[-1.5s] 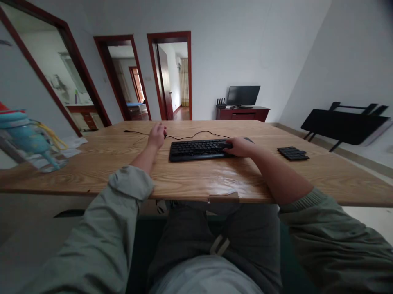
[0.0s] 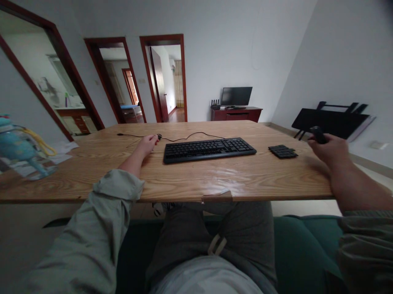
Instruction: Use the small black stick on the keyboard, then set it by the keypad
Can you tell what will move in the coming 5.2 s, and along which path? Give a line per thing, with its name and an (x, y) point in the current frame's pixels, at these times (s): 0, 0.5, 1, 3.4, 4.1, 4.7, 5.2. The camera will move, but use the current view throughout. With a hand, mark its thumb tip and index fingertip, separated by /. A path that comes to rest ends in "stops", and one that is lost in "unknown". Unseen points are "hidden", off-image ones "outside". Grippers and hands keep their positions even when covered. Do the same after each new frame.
small black stick tool: (318, 135) (305, 146) (308, 145) (205, 135) (205, 138) (201, 145) (202, 151)
right hand: (308, 144)/(310, 139) (300, 155)/(302, 153) (301, 152)/(304, 151) (190, 139)/(191, 142) (193, 139)/(193, 144) (190, 144)/(195, 151) (193, 149)/(199, 158)

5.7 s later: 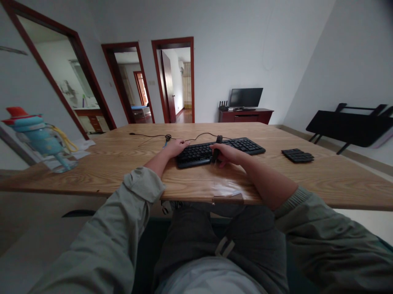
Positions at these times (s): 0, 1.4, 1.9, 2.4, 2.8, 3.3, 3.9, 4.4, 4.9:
small black stick tool: (217, 148) hidden (225, 140) stops
left hand: (190, 143)/(188, 148) (224, 138)/(223, 136) (196, 145)/(195, 145) (204, 156)/(203, 155) (205, 158)/(204, 156) stops

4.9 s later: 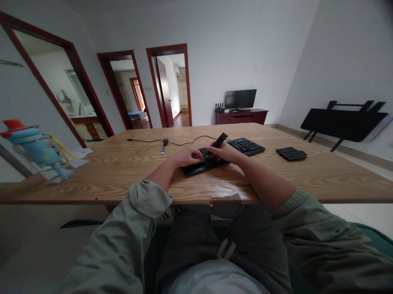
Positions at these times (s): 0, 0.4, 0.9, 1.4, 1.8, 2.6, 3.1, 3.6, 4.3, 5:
small black stick tool: (219, 141) (220, 142) (219, 141) (219, 141) (218, 142) (219, 141) (217, 146) (217, 145) (207, 139) (203, 139)
left hand: (201, 161)/(203, 161) (200, 162)/(203, 161) (202, 161)/(204, 161) (202, 161)/(203, 162) (202, 161)/(203, 164) (203, 160)/(203, 160) (202, 162)/(203, 164) (204, 163)/(200, 158) (187, 147)/(182, 151) (189, 148)/(184, 152)
right hand: (206, 148)/(209, 152) (205, 149)/(209, 151) (206, 149)/(211, 152) (205, 149)/(209, 152) (206, 150)/(210, 152) (206, 147)/(211, 153) (205, 156)/(209, 156) (206, 156)/(208, 155) (194, 141)/(200, 148) (194, 142)/(199, 149)

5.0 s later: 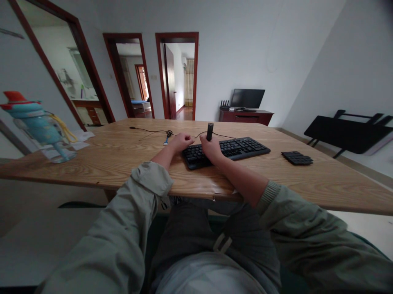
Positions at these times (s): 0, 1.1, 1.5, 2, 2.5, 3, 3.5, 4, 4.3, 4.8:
small black stick tool: (209, 133) (229, 127) (233, 127) (211, 157) (223, 163) (269, 135) (283, 131) (359, 154) (336, 160) (329, 159)
black keycap: hidden hidden hidden (215, 169) (219, 169) hidden hidden hidden hidden (316, 163)
right hand: (201, 136)/(205, 143) (216, 125)/(219, 135) (221, 123)/(220, 132) (210, 164)/(209, 162) (223, 172)/(221, 170) (258, 144)/(258, 145) (268, 139)/(269, 135) (336, 159)/(343, 158) (323, 167)/(329, 164) (321, 166)/(326, 163)

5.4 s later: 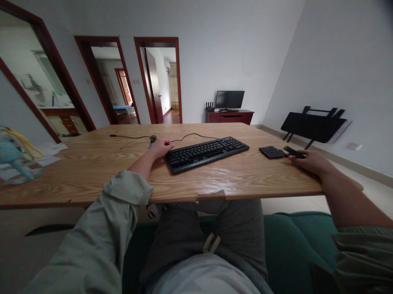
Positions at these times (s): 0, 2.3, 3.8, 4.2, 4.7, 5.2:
small black stick tool: (294, 153) (284, 128) (203, 146) stops
right hand: (291, 159)/(292, 155) (267, 134)/(266, 135) (188, 151)/(187, 151) (188, 152)/(193, 155) stops

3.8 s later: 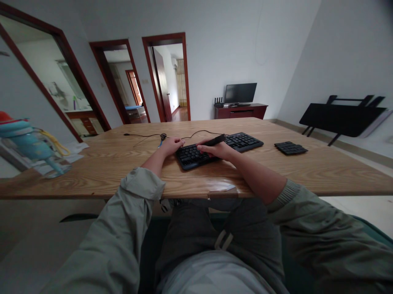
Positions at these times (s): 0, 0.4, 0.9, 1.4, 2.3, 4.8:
small black stick tool: (213, 142) (212, 139) (212, 138) (210, 140) (211, 140) (196, 117)
right hand: (198, 148)/(197, 148) (198, 148)/(203, 151) (198, 147)/(203, 149) (199, 150)/(201, 152) (200, 152)/(199, 152) (187, 123)/(191, 128)

